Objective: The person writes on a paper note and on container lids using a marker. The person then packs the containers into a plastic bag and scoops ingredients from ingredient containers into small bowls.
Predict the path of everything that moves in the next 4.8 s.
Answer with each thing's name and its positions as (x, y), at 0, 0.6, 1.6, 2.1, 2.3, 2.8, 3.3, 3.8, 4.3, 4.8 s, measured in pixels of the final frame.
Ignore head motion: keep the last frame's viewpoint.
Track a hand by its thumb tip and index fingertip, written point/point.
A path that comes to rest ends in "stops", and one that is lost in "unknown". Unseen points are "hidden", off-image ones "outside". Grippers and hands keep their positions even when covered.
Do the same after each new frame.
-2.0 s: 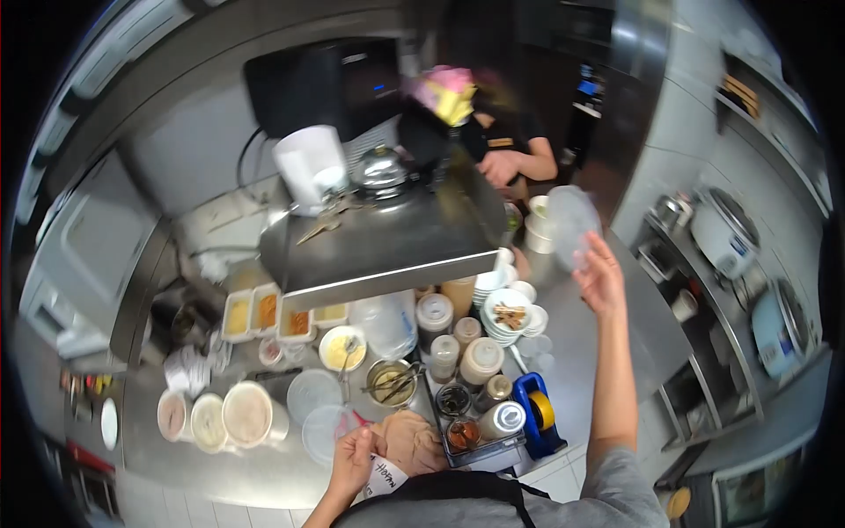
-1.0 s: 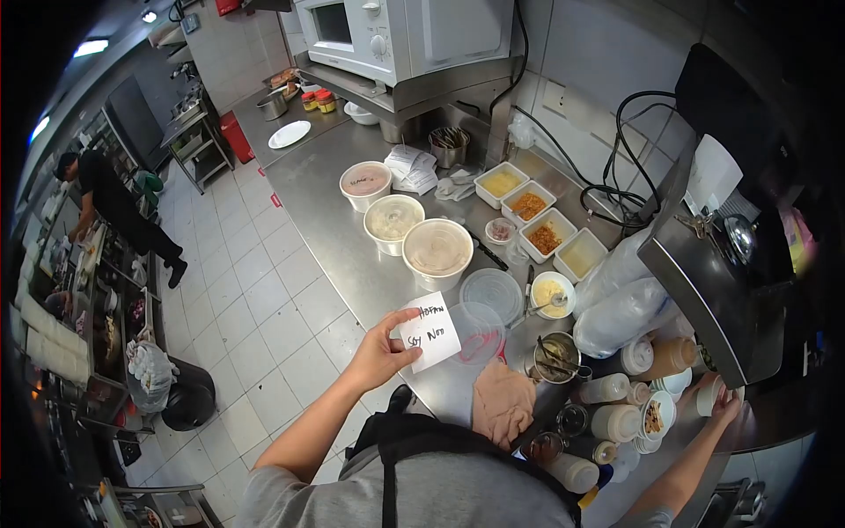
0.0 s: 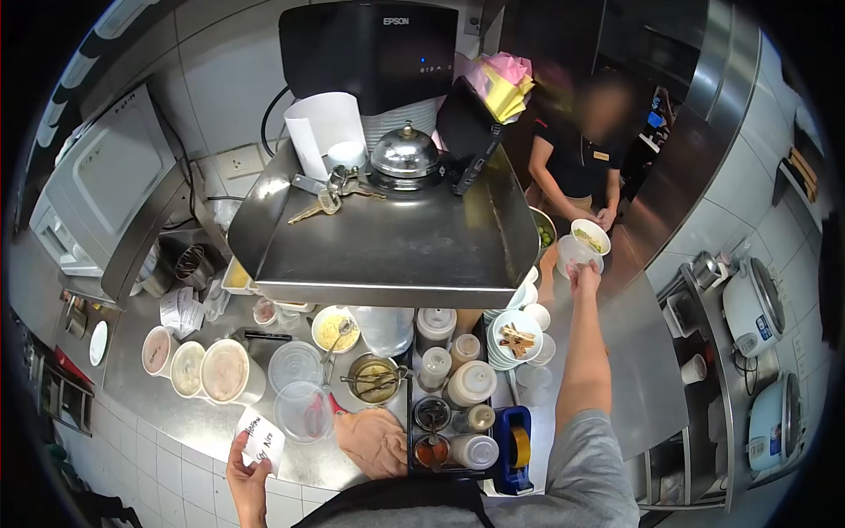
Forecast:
white handwritten paper note: (260, 440) (256, 442) (434, 371) (633, 270) (624, 261) (382, 474) (236, 436) (211, 430) (211, 430) (218, 432)
black marker: (268, 335) (268, 335) (268, 335) (268, 335) (268, 335) (268, 335) (267, 336) (262, 322) (241, 463) (237, 426)
clear round plastic lid: (577, 257) (566, 302) (563, 311) (563, 311) (563, 311) (563, 311) hidden hidden hidden hidden
left hand: (268, 464)/(247, 434) (266, 464)/(244, 434) (318, 455)/(303, 410) (268, 450)/(261, 435) (268, 449)/(264, 437) (325, 479)/(333, 461) (239, 451)/(230, 434) (214, 448)/(196, 427) (236, 485)/(240, 479) (218, 447)/(215, 437)
right hand: (578, 263)/(591, 258) (561, 321)/(564, 311) (465, 371)/(445, 355) (638, 283)/(639, 273) (630, 273)/(631, 265) (419, 463)/(392, 457) (284, 354)/(283, 350) (263, 340)/(272, 333) (225, 472)/(228, 470) (221, 429)/(217, 424)

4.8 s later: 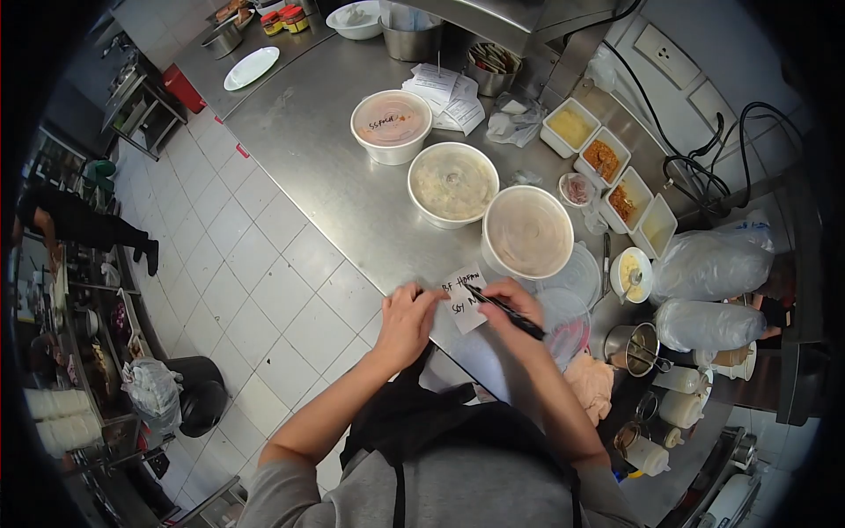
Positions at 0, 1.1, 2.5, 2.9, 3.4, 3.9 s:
black marker: (507, 312) (490, 310) stops
left hand: (437, 311)/(442, 296) (449, 319)/(441, 280) stops
right hand: (485, 305)/(485, 296) (469, 294)/(473, 301) (464, 294)/(472, 303) (464, 292)/(471, 301) stops

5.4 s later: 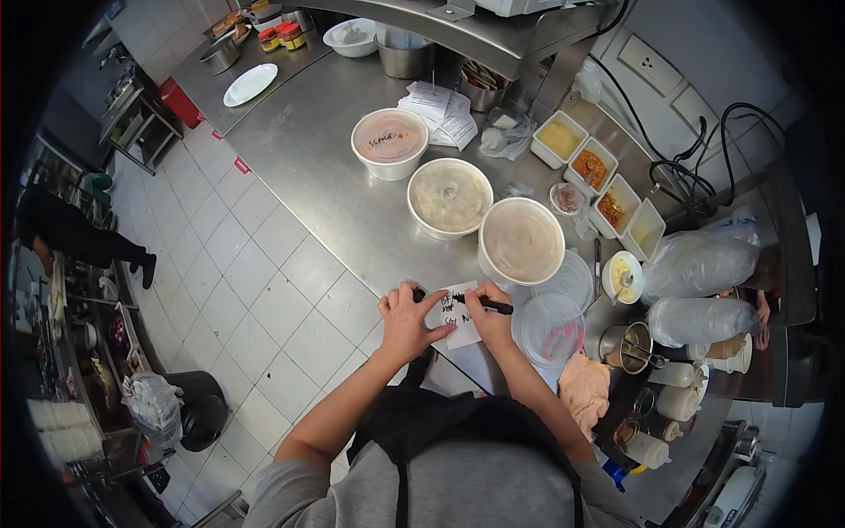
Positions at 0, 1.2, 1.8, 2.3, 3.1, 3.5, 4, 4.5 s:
white handwritten paper note: (459, 314) (460, 318) (464, 320) (464, 320) (566, 346) (734, 488) (767, 420) (792, 355)
black marker: (485, 304) (503, 326) (486, 365) (464, 395) (727, 459) (717, 479) (745, 413) (771, 324)
black marker cap: (417, 294) (430, 324) (443, 358) hidden hidden hidden hidden hidden
left hand: (452, 330)/(445, 295) (458, 365)/(435, 296) (461, 401)/(461, 337) (459, 404)/(459, 363) (551, 340)/(552, 284) (710, 457)/(719, 449) (764, 459)/(773, 462) (800, 396)/(803, 397)
right hand: (468, 293)/(476, 303) (502, 323)/(487, 314) (476, 359)/(461, 359) (458, 391)/(447, 387) (734, 469)/(732, 463) (720, 467)/(734, 450) (753, 402)/(753, 403) (768, 321)/(768, 320)

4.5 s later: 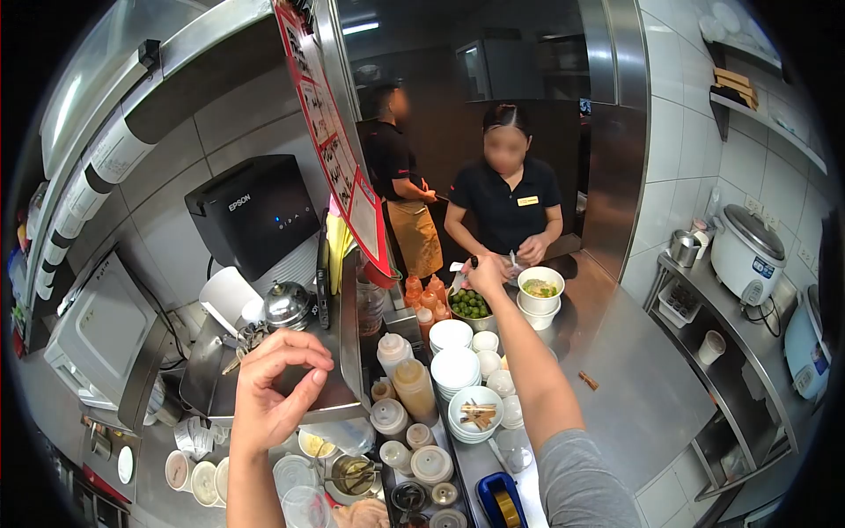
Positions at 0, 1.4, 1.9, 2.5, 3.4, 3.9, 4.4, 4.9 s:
white handwritten paper note: (459, 268) (469, 315) (469, 315) hidden hidden hidden hidden hidden
lidded paper tub of yellowish food: (205, 482) (205, 482) (205, 482) (205, 482) (212, 504) (205, 505) stops
left hand: (325, 374)/(326, 365) (323, 368)/(327, 357) (173, 491)/(172, 483) (173, 520)/(171, 517) (193, 505)/(193, 503) outside outside outside
right hand: (469, 268)/(465, 270) (539, 408)/(541, 401) (583, 389)/(582, 376) (481, 405)/(470, 395) outside outside outside outside

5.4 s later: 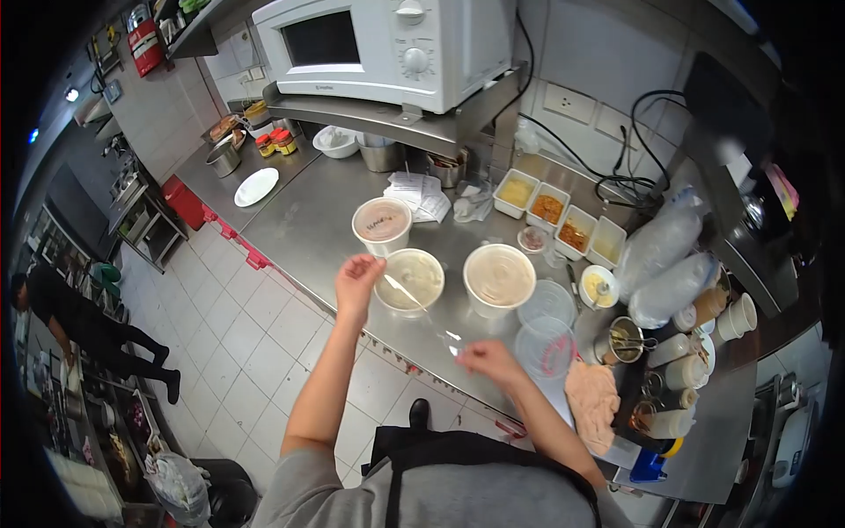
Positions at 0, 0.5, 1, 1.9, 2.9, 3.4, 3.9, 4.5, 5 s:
black marker: hidden hidden hidden hidden hidden hidden (712, 384) (622, 375) (500, 254)
lidded paper tub of yellowish food: (409, 280) (422, 295) (424, 330) (407, 283) stops
strip of clear adhesive tape: (420, 309) (422, 295) (427, 334) hidden hidden hidden hidden hidden hidden
left hand: (386, 264)/(378, 261) (396, 272)/(392, 269) (400, 304)/(414, 307) (374, 271)/(362, 266) unknown
right hand: (460, 362)/(460, 366) (435, 323)/(438, 312) (460, 338)/(462, 319) (701, 420)/(700, 417) unknown

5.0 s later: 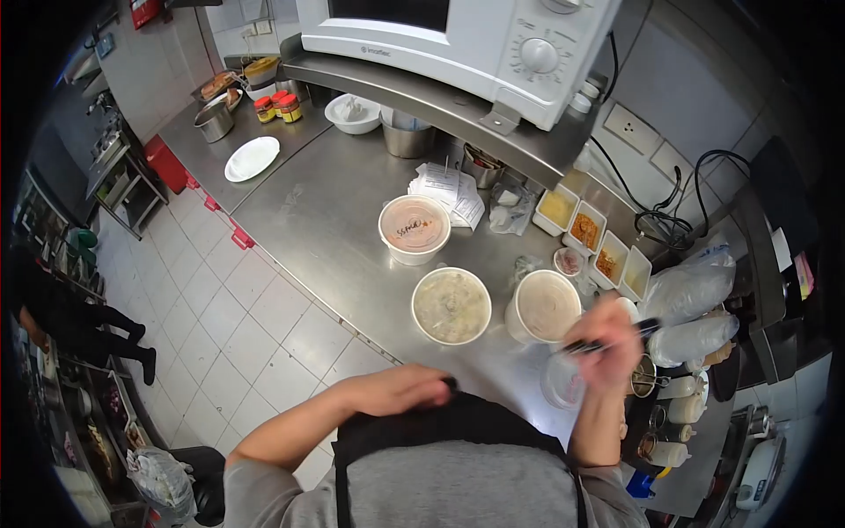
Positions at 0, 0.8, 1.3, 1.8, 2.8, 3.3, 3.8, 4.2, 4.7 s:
black marker: (611, 338) (466, 303) (473, 300) (570, 298) (551, 336) (548, 339) (553, 336) (557, 336) (564, 333)
black marker cap: (450, 385) (402, 309) (402, 310) (403, 301) (476, 332) stops
lidded paper tub of yellowish food: (450, 306) (448, 303) (447, 303) (453, 291) (486, 258) stops
large lidded paper tub of brownish soup: (545, 306) (545, 306) (545, 306) (543, 306) (518, 342) stops
left hand: (448, 389)/(442, 397) (429, 328)/(423, 323) (428, 328)/(423, 324) (427, 310)/(418, 311) (498, 350)/(482, 345) stops
right hand: (542, 345)/(537, 349) (445, 302)/(456, 312) (451, 301)/(463, 310) (548, 279)/(552, 268) (531, 330)/(529, 340) (532, 330)/(530, 340) (538, 328)/(537, 339) (543, 326)/(543, 340) (548, 323)/(550, 338)

